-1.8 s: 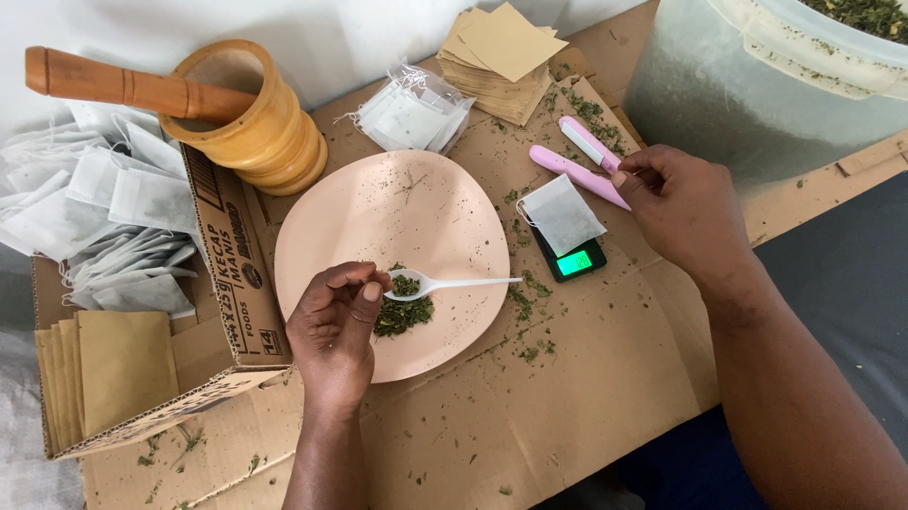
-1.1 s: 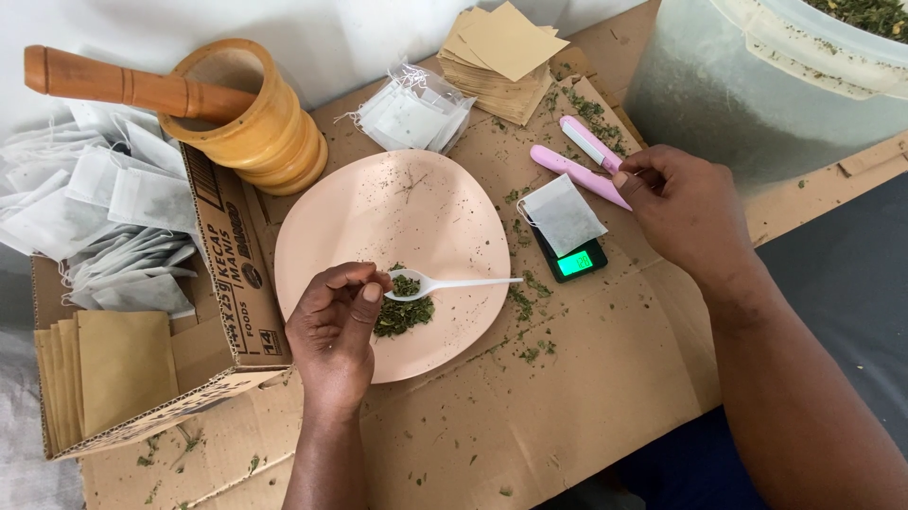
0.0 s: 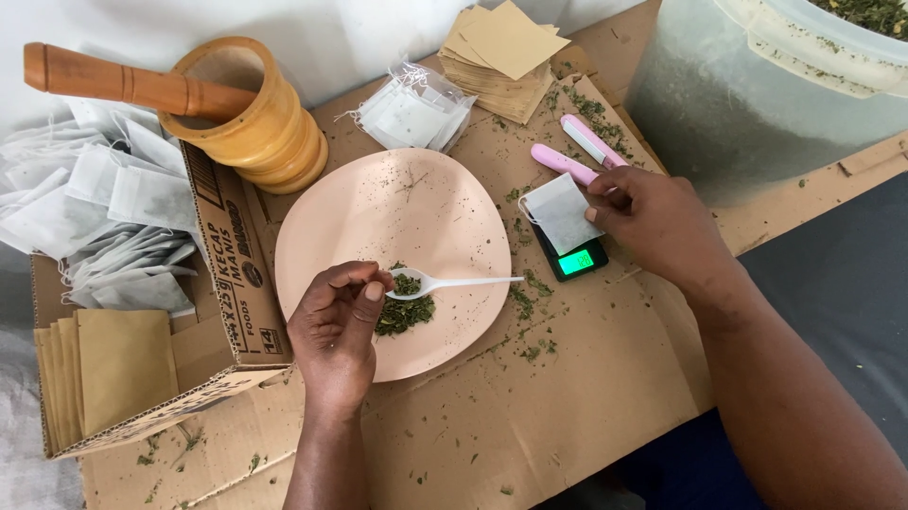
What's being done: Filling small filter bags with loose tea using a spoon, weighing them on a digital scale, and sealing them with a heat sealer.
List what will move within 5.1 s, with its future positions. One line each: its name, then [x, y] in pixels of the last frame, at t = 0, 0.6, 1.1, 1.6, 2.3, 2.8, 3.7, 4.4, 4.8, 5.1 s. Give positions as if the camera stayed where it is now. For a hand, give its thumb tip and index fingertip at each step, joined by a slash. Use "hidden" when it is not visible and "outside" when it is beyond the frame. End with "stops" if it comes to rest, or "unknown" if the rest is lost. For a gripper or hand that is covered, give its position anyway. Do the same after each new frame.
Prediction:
white filled tea bag: [563, 214] [561, 214] [555, 217] [527, 200] [463, 383] [377, 276] [394, 271] [426, 300] stops
pink heat sealer: [590, 160] [590, 160] [590, 160] [590, 160] [590, 160] [598, 168] [453, 270] [434, 282] stops
left hand: [377, 286]/[373, 268] [377, 286]/[375, 269] [380, 286]/[377, 270] [396, 290]/[394, 271] [454, 372]/[464, 283] [365, 283]/[357, 269] [370, 276]/[374, 254] [397, 285]/[399, 265] stops
right hand: [596, 212]/[590, 191] [599, 195]/[589, 178] [573, 184]/[562, 178] [556, 193]/[538, 187] [455, 338]/[459, 347] [606, 195]/[618, 143] [483, 291]/[472, 216] [473, 296]/[467, 245] stops

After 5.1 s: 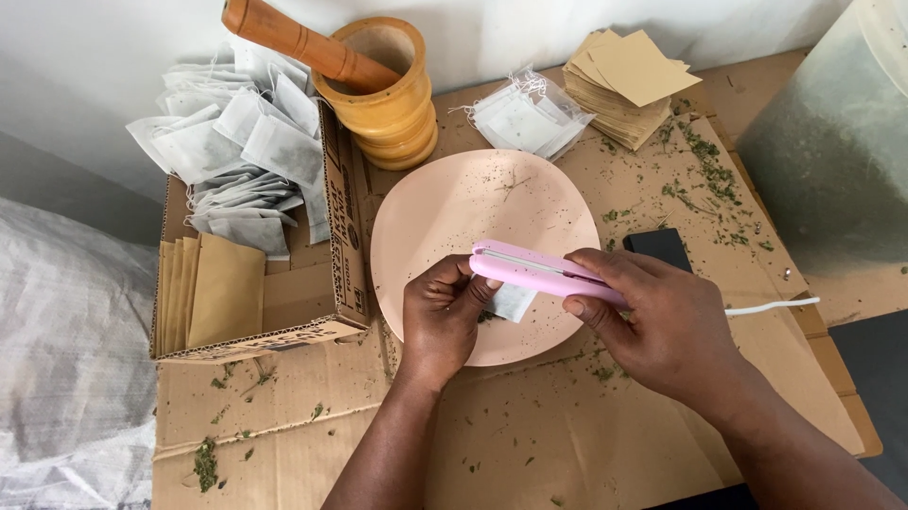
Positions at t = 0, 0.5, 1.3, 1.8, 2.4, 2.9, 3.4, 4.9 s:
left hand: [495, 276]/[497, 262] [496, 282]/[489, 240] [495, 288]/[488, 252] [493, 288]/[483, 233] [519, 300]/[514, 262] [521, 299]/[519, 268] stops

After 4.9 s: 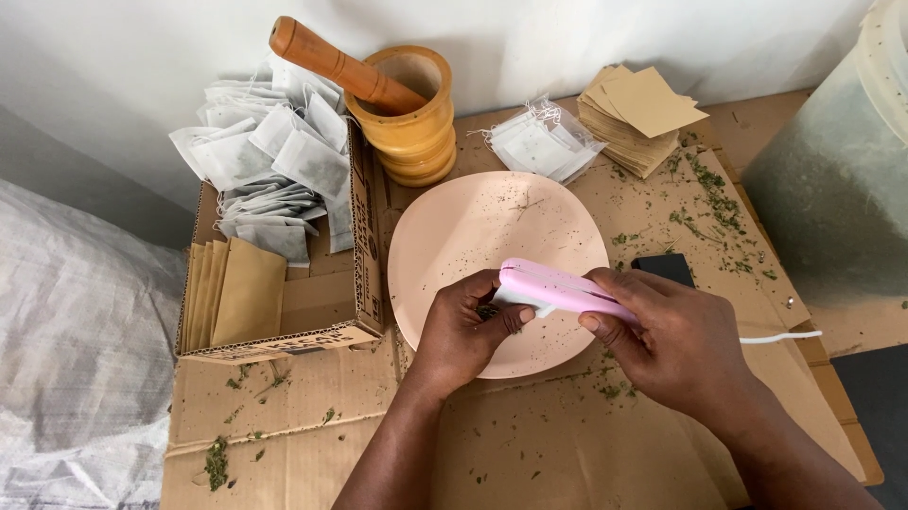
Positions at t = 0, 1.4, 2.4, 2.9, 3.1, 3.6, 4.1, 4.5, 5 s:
right hand: [589, 319]/[593, 273] [589, 319]/[593, 273] [586, 318]/[590, 273] [584, 318]/[584, 276] [584, 319]/[584, 277] stops

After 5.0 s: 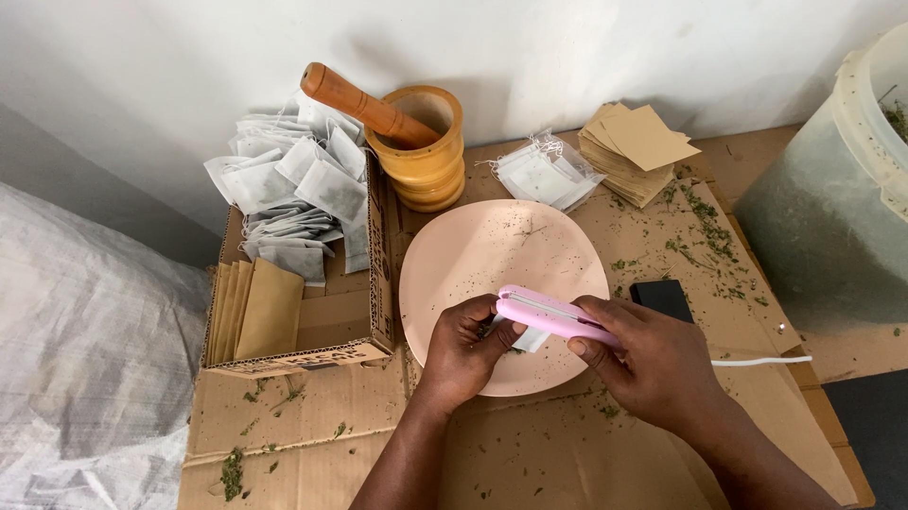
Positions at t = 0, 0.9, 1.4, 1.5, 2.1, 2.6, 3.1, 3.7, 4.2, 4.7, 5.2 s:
white filled tea bag: [528, 336] [518, 311] [520, 312] [525, 316] [511, 331] [468, 394] [457, 386] [462, 395] stops
pink heat sealer: [572, 322] [694, 256] [711, 263] stops
brown paper pouch: [650, 137] [650, 137] [650, 137] [650, 137] [650, 137] [650, 137] [650, 137] [640, 131] [627, 156] [549, 314] [524, 324]
left hand: [525, 322]/[531, 311] [511, 311]/[515, 306] [521, 313]/[521, 314] [525, 317]/[526, 315] [506, 315]/[509, 311] [459, 378]/[460, 370] [444, 376]/[431, 353] [434, 374]/[417, 345] [428, 381]/[414, 352] [535, 327]/[518, 274] [517, 310]/[508, 288]
right hand: [576, 342]/[578, 303] [694, 271]/[720, 249] [635, 298]/[619, 271] [572, 327]/[568, 296] [538, 350]/[524, 331] [579, 323]/[565, 305] [623, 269]/[617, 255] [652, 177]/[645, 159] [687, 153]/[668, 146] [579, 282]/[575, 266] [557, 311]/[556, 280]

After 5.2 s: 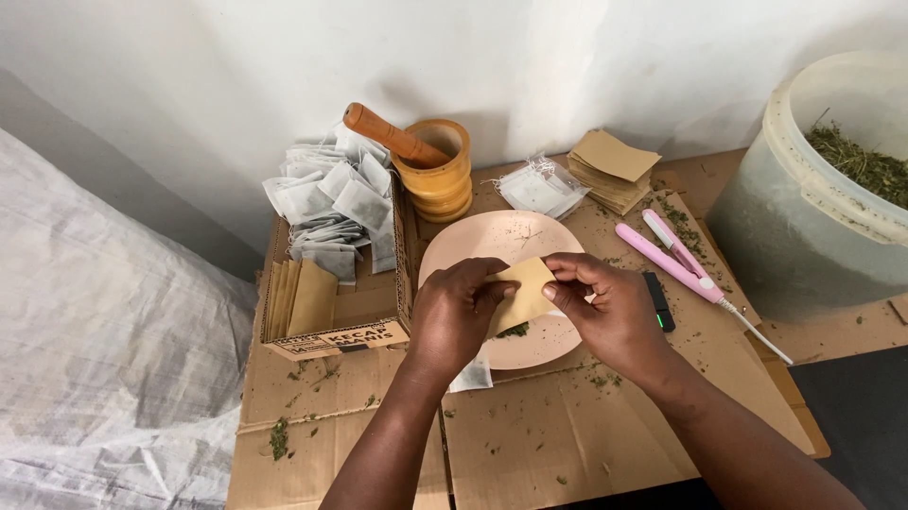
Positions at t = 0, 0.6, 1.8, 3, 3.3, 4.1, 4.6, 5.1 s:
brown paper pouch: [521, 293] [526, 290] [530, 283] [523, 285] [523, 281] [529, 274] [523, 280] [511, 295]
left hand: [516, 287]/[509, 270] [515, 294]/[503, 256] [534, 289]/[523, 264] [523, 280]/[520, 256] [531, 288]/[526, 256] [502, 282]/[502, 261] [473, 275]/[481, 267] [466, 296]/[486, 269]
right hand: [547, 287]/[546, 262] [549, 282]/[554, 255] [545, 288]/[553, 267] [541, 292]/[532, 266] [535, 285]/[538, 271] [539, 277]/[541, 272] [532, 292]/[542, 300] [525, 309]/[534, 318]

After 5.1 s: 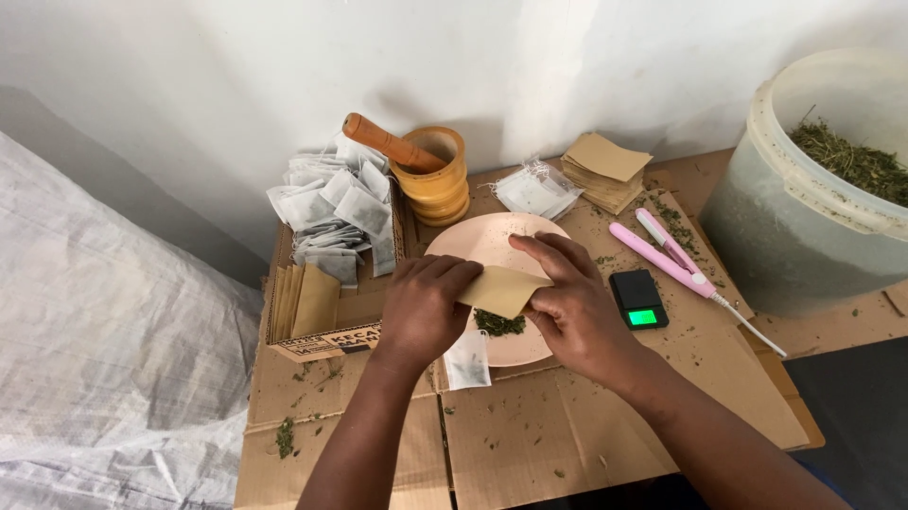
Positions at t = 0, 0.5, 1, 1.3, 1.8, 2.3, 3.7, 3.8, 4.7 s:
white filled tea bag: [467, 361] [467, 361] [467, 361] [467, 361] [467, 361] [467, 361] [462, 361] [467, 352] [531, 294]
brown paper pouch: [501, 290] [502, 311] [485, 291] [499, 300] [498, 304] [490, 318] [419, 326] [425, 326] [480, 315]
left hand: [461, 294]/[479, 268] [491, 340]/[521, 273] [479, 321]/[492, 255] [493, 332]/[503, 262] [462, 324]/[499, 257] [468, 346]/[501, 280] [417, 350]/[425, 288] [422, 357]/[430, 292] [470, 342]/[468, 278]
right hand: [517, 305]/[526, 313] [508, 317]/[523, 330] [513, 314]/[495, 307] [519, 311]/[514, 321] [528, 319]/[526, 330] [507, 330]/[511, 343] [463, 348]/[454, 326] [470, 345]/[460, 332] [541, 284]/[540, 282]

